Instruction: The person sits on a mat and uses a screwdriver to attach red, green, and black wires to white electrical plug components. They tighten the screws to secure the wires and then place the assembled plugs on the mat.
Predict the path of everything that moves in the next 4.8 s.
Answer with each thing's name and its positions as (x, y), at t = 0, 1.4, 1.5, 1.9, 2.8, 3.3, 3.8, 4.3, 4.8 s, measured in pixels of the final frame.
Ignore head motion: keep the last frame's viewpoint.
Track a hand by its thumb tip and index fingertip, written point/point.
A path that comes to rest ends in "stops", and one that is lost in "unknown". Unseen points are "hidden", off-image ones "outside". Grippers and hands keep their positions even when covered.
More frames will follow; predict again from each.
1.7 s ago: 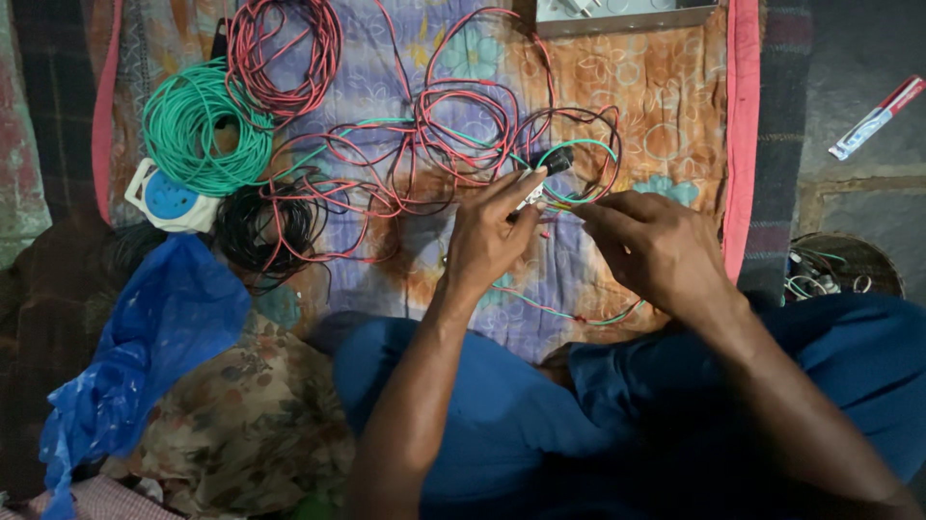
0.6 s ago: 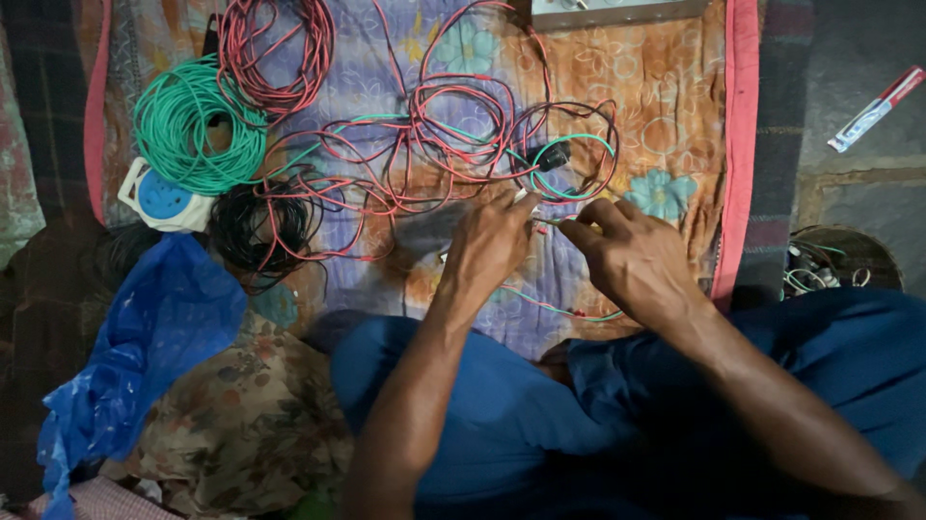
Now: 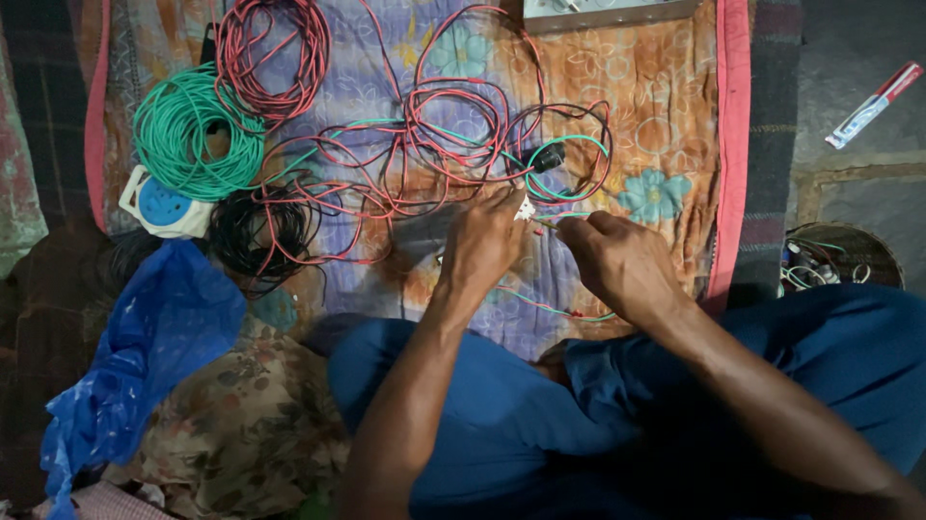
white electrical plug component: (524, 209) (505, 218) (505, 218) (508, 225) stops
yellow screwdriver: (553, 225) (546, 232) (545, 233) (539, 238) (540, 248) (548, 237) (537, 240) (544, 248) (555, 250)
short red wire: (537, 233) hidden hidden hidden hidden hidden hidden hidden (438, 237)
left hand: (519, 218)/(520, 187) (497, 183)/(518, 206) (497, 182)/(515, 208) (504, 192)/(509, 199) (507, 200)/(508, 213) (499, 187)/(507, 206) (497, 192)/(510, 207) (504, 196)/(509, 209) (505, 193)/(514, 211)
right hand: (575, 245)/(565, 229) (575, 249)/(563, 232) (573, 253)/(559, 235) (572, 271)/(546, 239) (555, 244)/(564, 266) (559, 254)/(557, 236) (570, 272)/(547, 243) (558, 255)/(553, 247) (566, 239)/(569, 264)

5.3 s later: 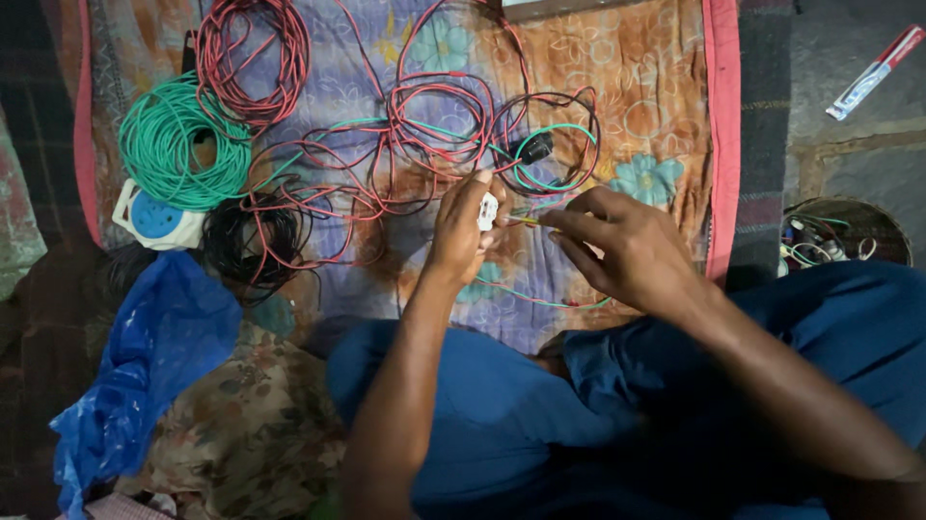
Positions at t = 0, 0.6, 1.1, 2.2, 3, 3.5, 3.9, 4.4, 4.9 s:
white electrical plug component: (488, 211) (496, 216) (499, 221) (505, 227) (482, 210) (486, 215) (493, 219) (497, 221) (494, 212)
yellow screwdriver: (531, 221) (540, 224) (527, 235) (533, 246) (531, 218) (533, 223) (528, 231) (523, 237) (532, 236)
short green wire: (547, 207) (548, 205) (577, 201) (574, 200) (519, 211) (523, 212) (571, 199) (575, 198) (562, 189)
left hand: (481, 174)/(497, 196) (491, 179)/(506, 198) (489, 191)/(499, 196) (498, 195)/(498, 205) (473, 174)/(487, 194) (483, 178)/(495, 202) (488, 185)/(499, 201) (488, 190)/(494, 198) (486, 182)/(491, 185)
right hand: (563, 240)/(547, 216) (569, 247)/(539, 225) (563, 268)/(531, 235) (543, 240)/(552, 266) (558, 242)/(542, 215) (568, 243)/(536, 225) (567, 264)/(532, 235) (543, 255)/(533, 236) (543, 230)/(556, 259)

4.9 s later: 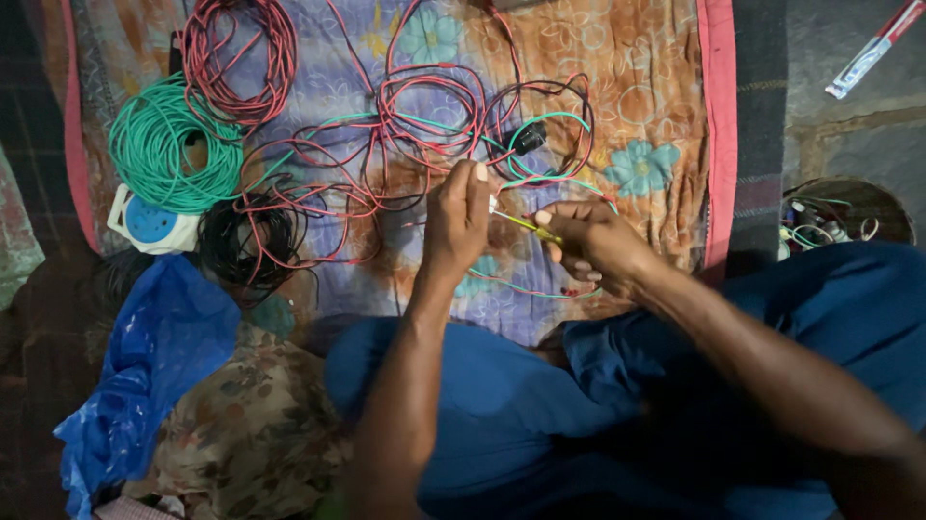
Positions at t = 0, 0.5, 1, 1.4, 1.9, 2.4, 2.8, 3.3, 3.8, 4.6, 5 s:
white electrical plug component: (492, 204) (477, 200) (483, 204) (490, 206) (492, 209) (493, 211) (483, 198) (479, 198) (487, 202) (481, 197) (465, 194)
yellow screwdriver: (531, 227) (522, 207) (521, 211) (518, 220) (521, 224) (526, 230) (529, 221) (521, 205) (534, 216) (538, 184) (531, 248)
short green wire: (560, 178) (529, 197) (539, 193) (573, 184) (571, 183) (563, 176) (558, 174) (537, 188) (556, 184) (532, 175) (573, 180)
left hand: (483, 173)/(488, 176) (467, 163)/(483, 184) (476, 167)/(491, 189) (482, 170)/(495, 190) (483, 177)/(495, 193) (484, 182)/(490, 179) (468, 165)/(486, 185) (467, 161)/(484, 181) (475, 165)/(490, 189) (467, 162)/(483, 180) (448, 159)/(469, 174)
right hand: (542, 221)/(556, 249) (557, 228)/(537, 205) (557, 235)/(527, 210) (559, 255)/(525, 223) (545, 240)/(531, 221) (544, 226)/(536, 234) (545, 216)/(536, 225) (548, 223)/(535, 203) (564, 240)/(529, 214) (561, 210)/(553, 196) (520, 248)/(510, 227)

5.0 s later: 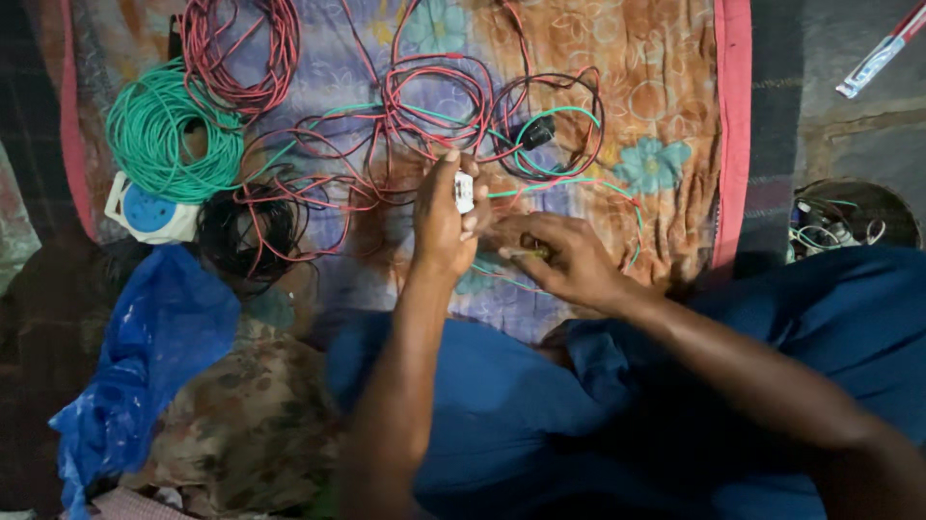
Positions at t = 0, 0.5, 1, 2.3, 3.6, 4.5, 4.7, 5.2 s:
white electrical plug component: (464, 192) (461, 195) (457, 197) (471, 231) (477, 233) (500, 212) (508, 217) (520, 222)
yellow screwdriver: (530, 247) (504, 233) (565, 253) (559, 304) (555, 316) (585, 207) (585, 192) (582, 191)
short green wire: (573, 179) (578, 184) (610, 207) hidden hidden hidden hidden hidden
short red wire: hidden (491, 273) (508, 234) (503, 242) (505, 246) (526, 207) (531, 205) (538, 202)
left hand: (447, 156)/(469, 172) (445, 157)/(466, 174) (445, 158)/(464, 180) (467, 192)/(484, 211) (470, 194)/(490, 216) (481, 177)/(521, 185) (495, 181)/(526, 180) (513, 190)/(538, 191)
right hand: (519, 247)/(509, 226) (522, 240)/(516, 220) (538, 255)/(527, 234) (539, 259)/(534, 247) (539, 262)/(529, 247) (547, 217)/(542, 203) (543, 209)/(540, 203) (546, 206)/(542, 204)

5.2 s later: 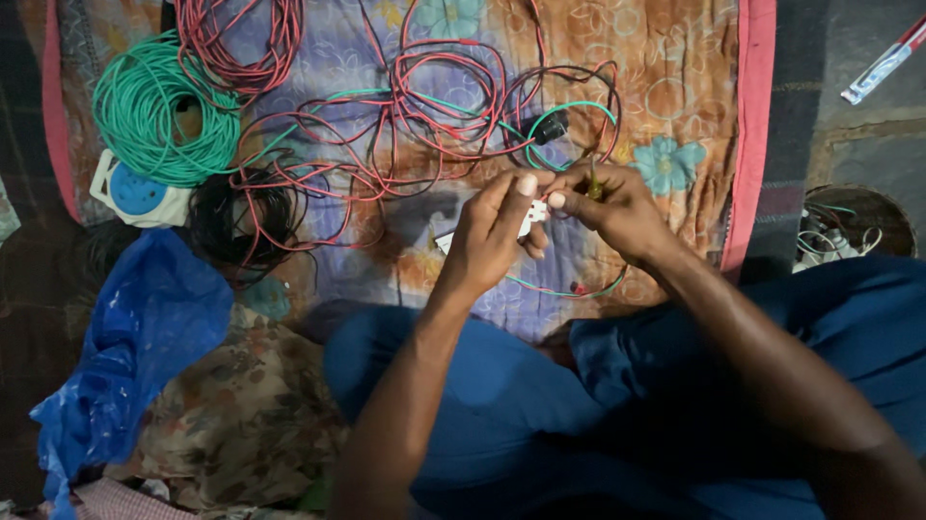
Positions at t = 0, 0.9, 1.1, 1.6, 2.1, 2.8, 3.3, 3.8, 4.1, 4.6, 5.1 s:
white electrical plug component: (532, 215) (552, 226) (555, 232) (552, 229) (538, 225) (494, 194) (495, 197) (501, 197) (503, 201) (507, 208) (515, 215)
yellow screwdriver: (595, 185) (610, 198) (613, 200) (623, 221) (621, 227) (557, 186) (539, 202) (557, 204) (553, 211) (539, 212) (549, 222)
short red wire: (550, 195) hidden hidden (567, 224) (564, 220) (533, 195) (522, 193) (529, 195) (529, 212) (529, 221) (531, 210)
left hand: (528, 182)/(551, 183) (549, 194)/(557, 197) (557, 201)/(563, 202) (546, 193)/(552, 196) (519, 186)/(550, 198) (474, 152)/(514, 178) (497, 155)/(508, 182) (500, 153)/(511, 182) (499, 158)/(508, 183) (503, 168)/(507, 193) (513, 178)/(511, 192)
right hand: (557, 200)/(553, 197) (570, 219)/(565, 217) (576, 224)/(574, 224) (573, 225)/(574, 220) (568, 225)/(569, 212) (598, 207)/(577, 174) (577, 224)/(556, 202) (587, 225)/(549, 204) (585, 238)/(544, 210) (579, 240)/(549, 213) (565, 218)/(565, 237)

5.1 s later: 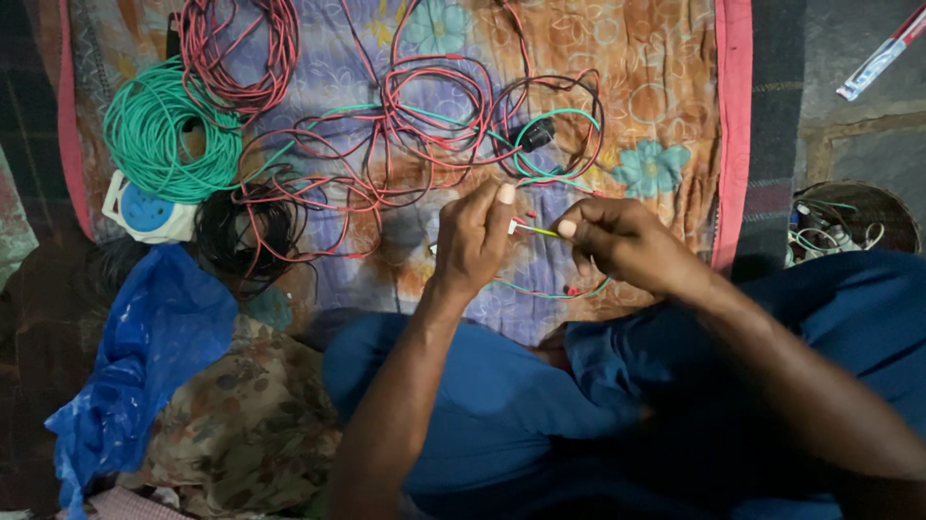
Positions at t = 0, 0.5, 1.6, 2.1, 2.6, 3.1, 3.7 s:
white electrical plug component: (511, 225) (496, 204) (493, 209) (497, 217) (501, 222) (499, 211) (483, 209)
yellow screwdriver: (546, 231) (545, 208) (542, 214) (529, 221) (536, 230) (543, 219) (533, 212)
short red wire: (527, 220) (528, 212) (525, 224) (523, 228) (512, 218) (512, 205) (527, 227)
left hand: (508, 189)/(507, 203) (488, 163)/(501, 189) (493, 169)/(504, 197) (493, 177)/(499, 205) (495, 184)/(497, 202) (491, 174)/(497, 187) (483, 168)/(494, 196)
right hand: (561, 227)/(562, 245) (568, 210)/(568, 225) (580, 239)/(540, 217) (574, 250)/(539, 222) (557, 230)/(544, 228) (565, 209)/(555, 226) (570, 234)/(541, 216)

